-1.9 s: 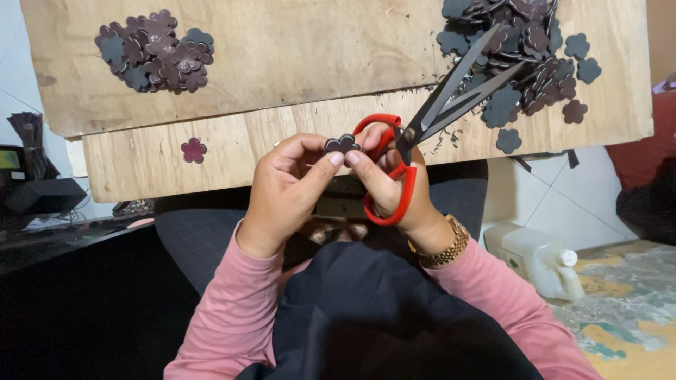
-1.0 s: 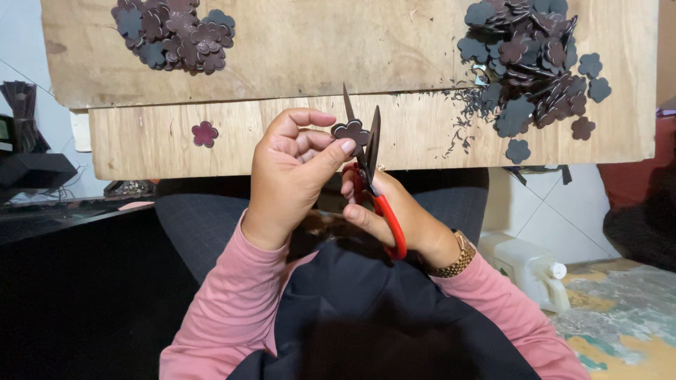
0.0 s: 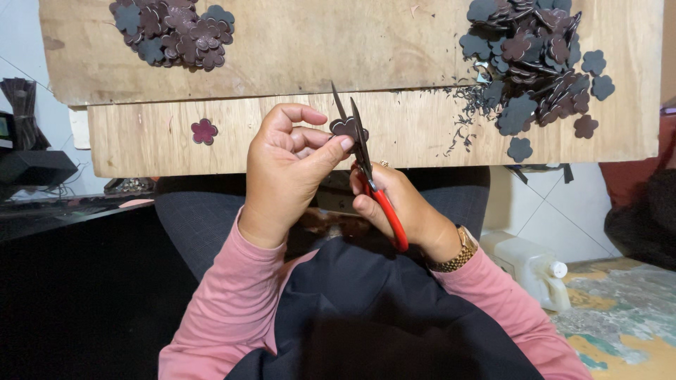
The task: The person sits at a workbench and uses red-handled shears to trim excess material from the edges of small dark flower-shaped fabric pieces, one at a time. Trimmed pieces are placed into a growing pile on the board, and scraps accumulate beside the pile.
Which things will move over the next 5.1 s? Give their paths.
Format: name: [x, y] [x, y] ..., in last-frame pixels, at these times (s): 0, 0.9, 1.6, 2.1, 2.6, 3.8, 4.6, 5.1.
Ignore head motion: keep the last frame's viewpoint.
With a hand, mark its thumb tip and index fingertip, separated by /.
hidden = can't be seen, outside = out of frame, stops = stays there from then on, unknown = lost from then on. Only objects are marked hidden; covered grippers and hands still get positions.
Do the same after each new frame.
red-handled shears: [367, 174] [366, 175] [362, 184] [362, 184] [367, 173] [441, 135] [447, 152] [392, 160]
dark brown flower-shaped fabric piece: [349, 133] [344, 121] [341, 142] [344, 141] [336, 123] [361, 136] [365, 149] [343, 133]
left hand: [343, 141]/[322, 119] [337, 136]/[341, 139] [332, 154]/[332, 158] [334, 155]/[335, 157] [330, 141]/[334, 138] [355, 141]/[357, 137] [358, 147]/[363, 152] [343, 139]/[345, 121]
right hand: [354, 205]/[358, 192] [365, 204]/[353, 199] [368, 211]/[359, 213] [367, 215]/[358, 212] [363, 208]/[360, 197] [382, 152]/[400, 142] [381, 158]/[405, 152] [362, 187]/[367, 161]

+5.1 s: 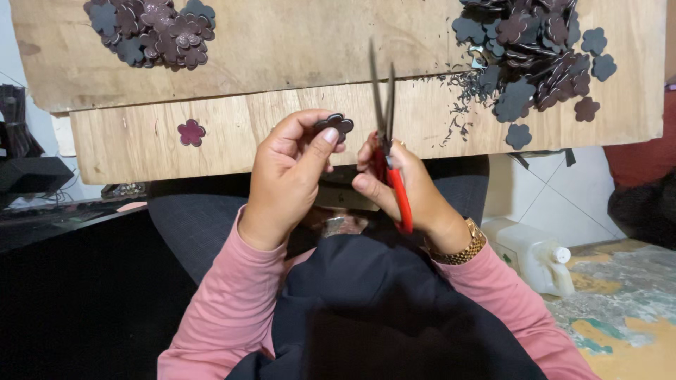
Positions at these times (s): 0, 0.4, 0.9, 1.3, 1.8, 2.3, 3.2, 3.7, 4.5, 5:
red-handled shears: [387, 153] [363, 172] [364, 171] [363, 170] [375, 164] [417, 136] [363, 166] [356, 178] stops
dark brown flower-shaped fabric piece: [334, 128] [340, 127] [347, 134] [348, 134] [350, 145] [358, 150] [329, 127] [328, 138] [334, 132] [340, 127]
left hand: [334, 134]/[336, 115] [334, 141]/[317, 114] [340, 145]/[319, 123] [341, 146]/[324, 122] [341, 150]/[333, 139] [349, 154]/[344, 143] [327, 137]/[307, 93] [323, 151]/[288, 85] [325, 149]/[295, 92] [335, 144]/[342, 152]
right hand: [357, 182]/[361, 155] [347, 215]/[339, 170] [348, 207]/[345, 180] [352, 203]/[349, 179] [377, 197]/[348, 186] [369, 160]/[372, 150] [342, 204]/[338, 179] [345, 221]/[341, 195] [344, 199]/[352, 197] [364, 206]/[335, 188]

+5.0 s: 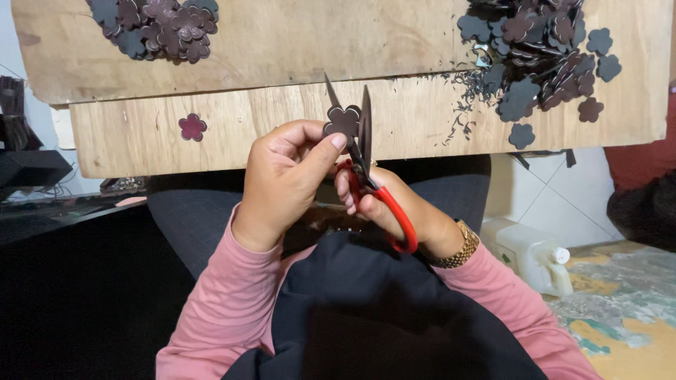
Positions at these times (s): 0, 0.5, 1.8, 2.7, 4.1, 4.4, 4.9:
red-handled shears: [362, 174] [361, 170] [359, 170] [352, 183] [354, 174] [362, 164] [409, 129]
dark brown flower-shaped fabric piece: [343, 123] [347, 126] [345, 123] [334, 143] [339, 136] [351, 121] [344, 108]
left hand: [338, 140]/[344, 149] [340, 142]/[346, 146] [337, 143]/[341, 143] [323, 159]/[324, 161] [332, 150]/[334, 151] [339, 142]/[344, 139] [337, 130]/[340, 121]
right hand: [367, 204]/[337, 185] [358, 203]/[348, 188] [363, 193]/[349, 199] [362, 212]/[349, 213] [356, 199]/[350, 203] [348, 194]/[348, 184] [364, 150]/[368, 141]

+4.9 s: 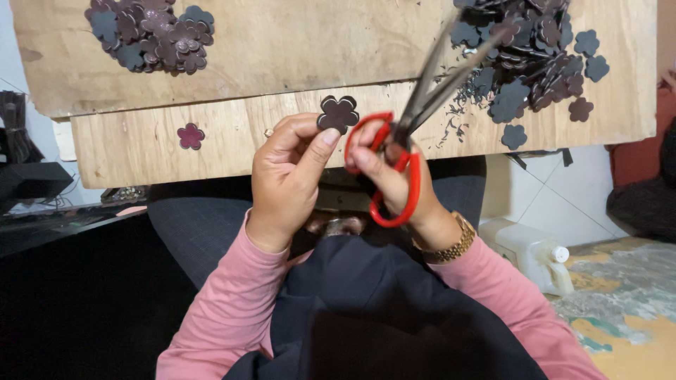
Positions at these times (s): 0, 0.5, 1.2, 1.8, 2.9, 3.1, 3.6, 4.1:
red-handled shears: [402, 133] [392, 120] [387, 130] [351, 174] [352, 170] [352, 166] [348, 178] [347, 179]
dark brown flower-shaped fabric piece: [338, 114] [328, 128] [310, 130] [325, 131] [329, 130] [332, 125] [322, 131] [326, 136]
left hand: [332, 136]/[334, 127] [327, 136]/[328, 133] [313, 134]/[313, 120] [320, 144]/[305, 120] [325, 141]/[305, 120] [329, 143]/[333, 135] [317, 145]/[317, 146] [319, 150]/[318, 154]
right hand: [359, 155]/[363, 146] [341, 147]/[355, 133] [352, 158]/[357, 145] [333, 211]/[327, 179] [345, 195]/[343, 193] [346, 189]/[342, 188] [347, 212]/[339, 203] [347, 214]/[342, 206]

